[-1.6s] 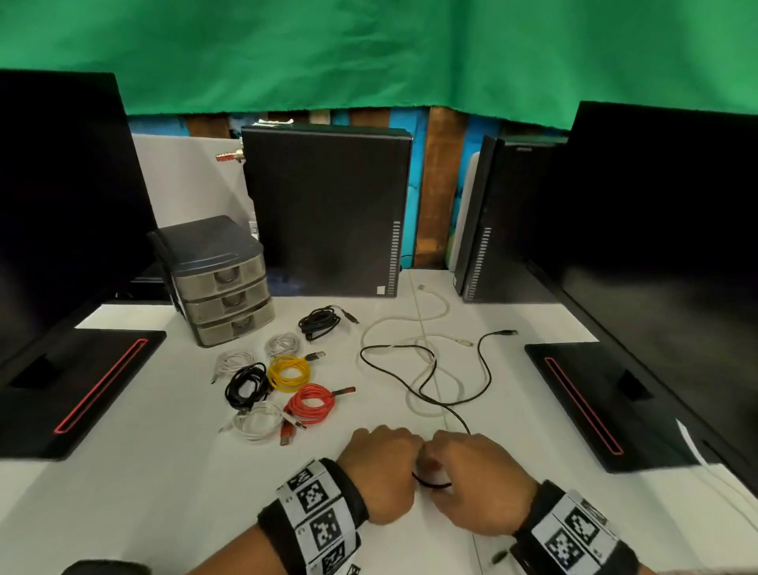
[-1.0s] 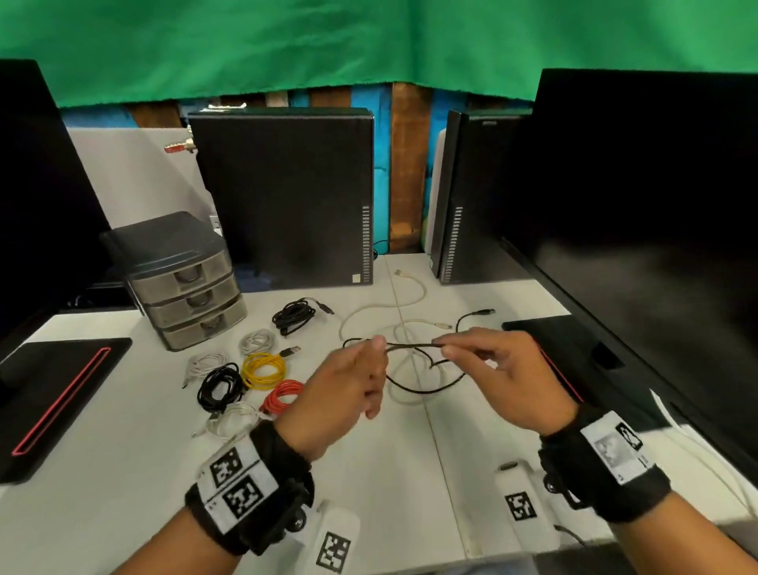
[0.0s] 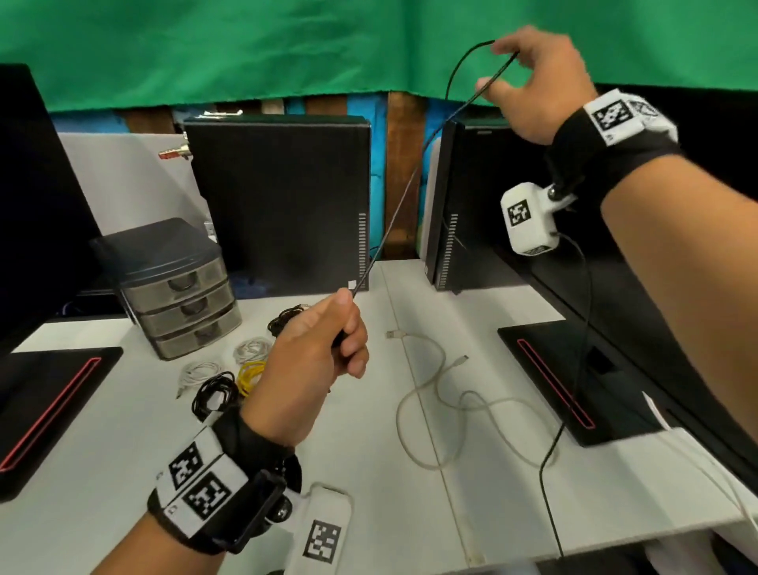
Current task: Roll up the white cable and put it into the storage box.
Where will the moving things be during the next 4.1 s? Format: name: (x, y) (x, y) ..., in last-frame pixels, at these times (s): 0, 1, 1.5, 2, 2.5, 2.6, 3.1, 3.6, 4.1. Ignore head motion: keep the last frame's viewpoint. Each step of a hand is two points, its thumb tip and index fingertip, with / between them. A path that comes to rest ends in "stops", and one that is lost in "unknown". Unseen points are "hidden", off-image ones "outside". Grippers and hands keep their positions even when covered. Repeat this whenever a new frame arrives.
black USB cable: (420, 164) (387, 373) (409, 327) (398, 356) (391, 325) (367, 328) (408, 340) (416, 349) (387, 371)
white USB cable: (452, 401) (452, 401) (452, 401) (452, 401) (452, 401) (452, 401) (452, 401) (452, 401) (455, 542)
left hand: (348, 293)/(348, 334) (359, 309)/(380, 322) (401, 331)/(429, 350) (390, 337)/(406, 363) (361, 290)/(403, 285) (338, 284)/(374, 274) (398, 336)/(414, 361) (380, 318)/(399, 337) (335, 300)/(348, 326)
right hand: (480, 83)/(492, 50) (395, 387)/(373, 387) (439, 331)/(415, 322) (418, 365)/(409, 373) (413, 362)/(393, 351) (391, 390)/(372, 380) (433, 331)/(418, 334) (426, 348)/(422, 334) outside/(479, 507)

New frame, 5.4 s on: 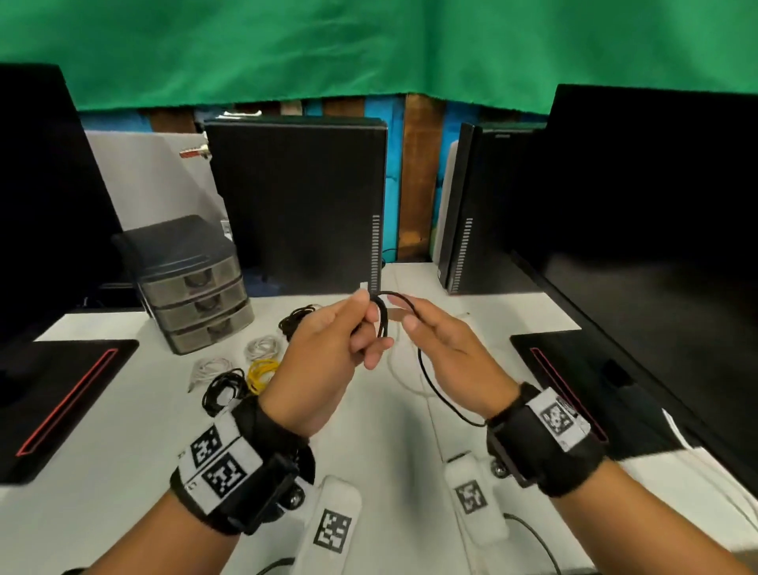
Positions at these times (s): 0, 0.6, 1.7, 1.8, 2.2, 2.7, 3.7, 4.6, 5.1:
black USB cable: (388, 311) (366, 338) (437, 380) (443, 369) (376, 346) (433, 364) (419, 369) (374, 343) (382, 356)
left hand: (359, 290)/(379, 318) (352, 285)/(390, 301) (432, 362)/(452, 403) (427, 348)/(448, 384) (380, 316)/(392, 337) (404, 328)/(424, 367) (393, 327)/(399, 367) (348, 314)/(356, 349) (359, 335)/(380, 363)
right hand: (403, 316)/(383, 300) (381, 429)/(354, 426) (469, 347)/(461, 361) (464, 341)/(451, 350) (397, 423)/(383, 437) (443, 356)/(415, 342) (439, 370)/(438, 371) (387, 407)/(409, 346) (398, 360)/(415, 346)

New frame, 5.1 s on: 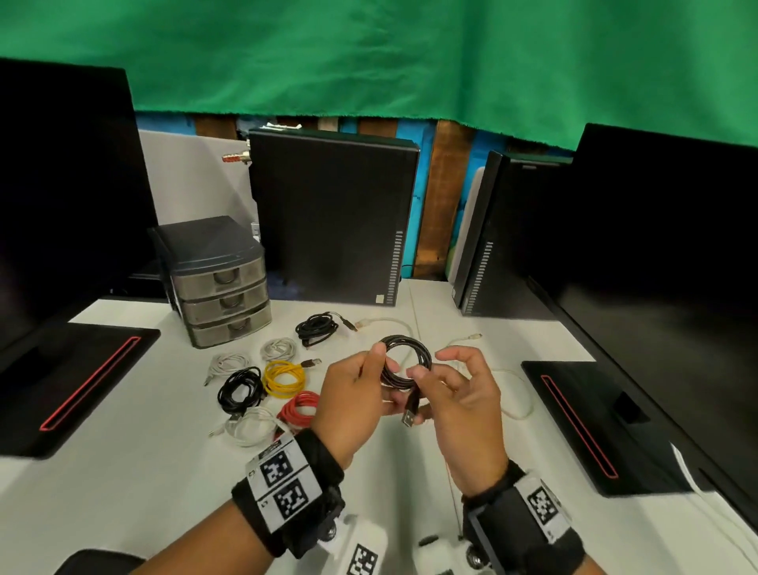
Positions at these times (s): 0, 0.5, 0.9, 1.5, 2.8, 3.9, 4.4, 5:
black USB cable: (404, 365) (365, 356) (349, 352) stops
white USB cable: (474, 362) (474, 362) (411, 370) (475, 401) (487, 359) (533, 330) (494, 402) (483, 321)
left hand: (381, 344)/(399, 373) (406, 390)/(390, 421) (430, 420)/(411, 443) (413, 443)/(441, 399) (430, 343)/(426, 385) (417, 314)/(431, 358) (410, 326)/(419, 354) (410, 304)/(449, 311)
right hand: (417, 371)/(435, 359) (386, 361)/(385, 357) (415, 374)/(424, 380) (477, 455)/(481, 457) (455, 367)/(439, 358) (492, 341)/(469, 341) (413, 454)/(433, 484) (446, 380)/(424, 390)

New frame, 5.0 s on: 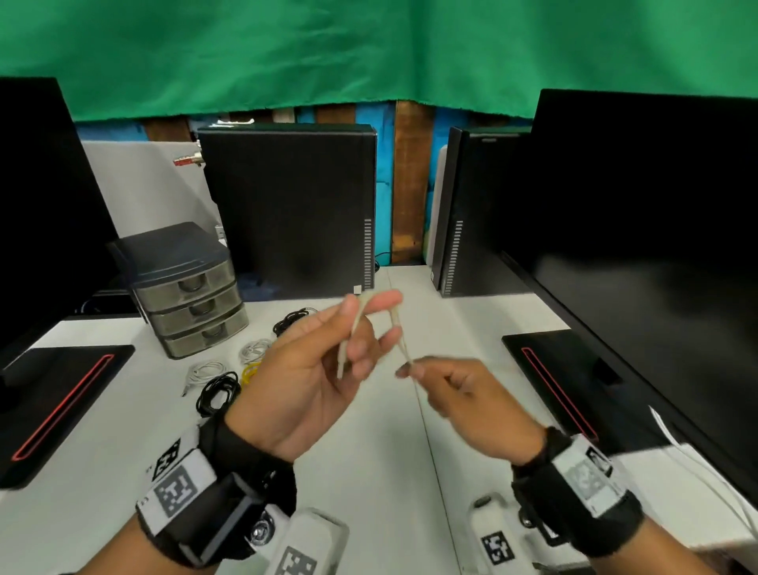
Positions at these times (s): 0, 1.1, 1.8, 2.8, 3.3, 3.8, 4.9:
white USB cable: (373, 314) (367, 305) (412, 366) (405, 404) (394, 397) (399, 397) (383, 389)
left hand: (358, 297)/(402, 300) (346, 286)/(391, 303) (398, 354)/(434, 377) (395, 332)/(420, 410) (386, 320)/(369, 391) (385, 319)/(398, 403) (405, 346)/(389, 369)
right hand: (414, 369)/(394, 381) (429, 354)/(411, 364) (460, 334)/(438, 357) (430, 359)/(408, 359) (423, 382)/(406, 396) (422, 361)/(412, 364) (382, 390)/(377, 407)

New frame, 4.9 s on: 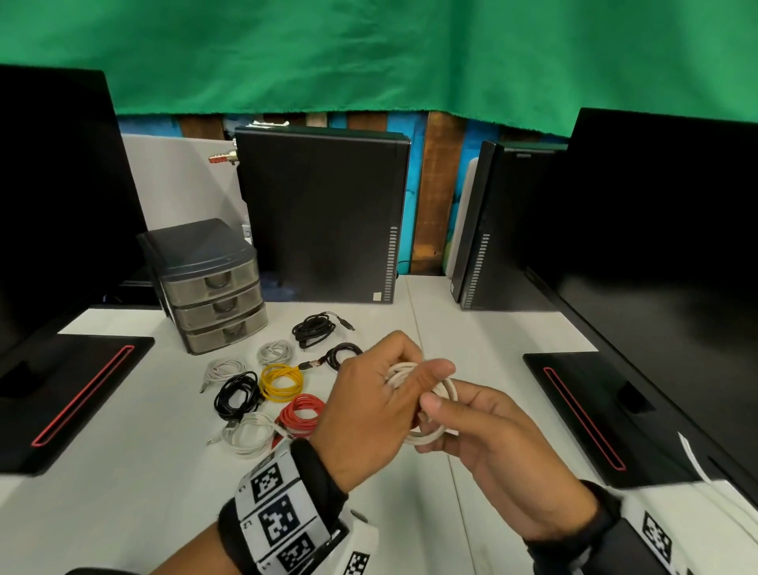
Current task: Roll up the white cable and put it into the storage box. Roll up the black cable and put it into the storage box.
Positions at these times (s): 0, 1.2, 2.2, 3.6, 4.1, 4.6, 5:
white USB cable: (423, 403) (437, 394) (414, 392) (415, 412) (397, 407) (398, 408) (337, 306)
left hand: (448, 360)/(426, 382) (441, 358)/(432, 395) (393, 334)/(420, 359) (407, 366)/(407, 352) (235, 284)/(241, 285) (263, 305)/(239, 291) (209, 274)/(204, 270)
right hand: (424, 404)/(416, 422) (446, 378)/(430, 373) (429, 391)/(418, 339) (435, 401)/(440, 405) (416, 401)/(421, 403) (418, 400)/(425, 402) (360, 289)/(365, 291)

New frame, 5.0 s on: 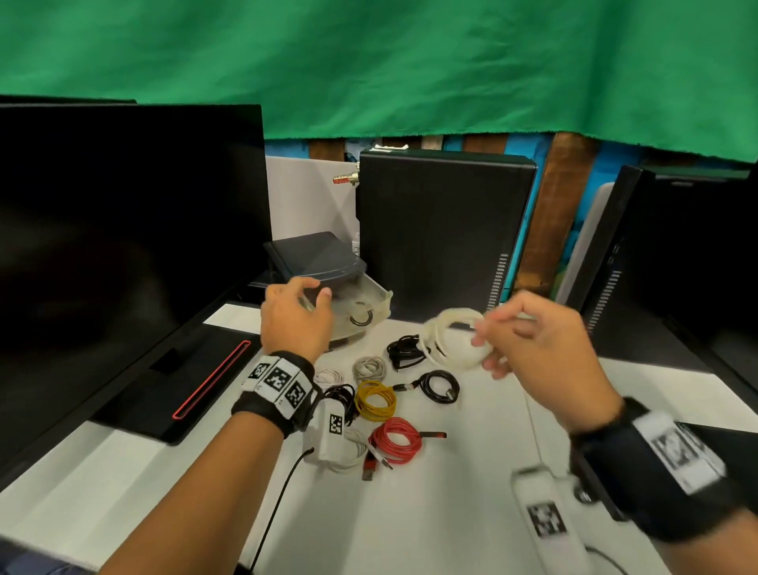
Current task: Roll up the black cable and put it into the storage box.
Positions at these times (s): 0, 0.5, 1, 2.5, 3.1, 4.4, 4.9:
black USB cable: (438, 385) (438, 385) (438, 385) (416, 290) hidden (348, 293) (348, 293)
white USB cable: (455, 339) (331, 305) (310, 295) (317, 289) stops
translucent storage box drawer: (349, 305) (311, 299) stops
bundled black cable: (405, 351) (405, 351) (405, 351) (405, 351) hidden (399, 349) (423, 340)
left hand: (326, 288)/(322, 283) (333, 320)/(304, 285) (327, 320)/(303, 283) (326, 317)/(305, 281) (323, 315)/(303, 283) stops
right hand: (481, 324)/(487, 328) (345, 290)/(346, 287) (322, 305)/(315, 319) (400, 310)/(405, 280) (323, 314)/(339, 314) (400, 375)/(394, 325) (419, 361)/(414, 346)

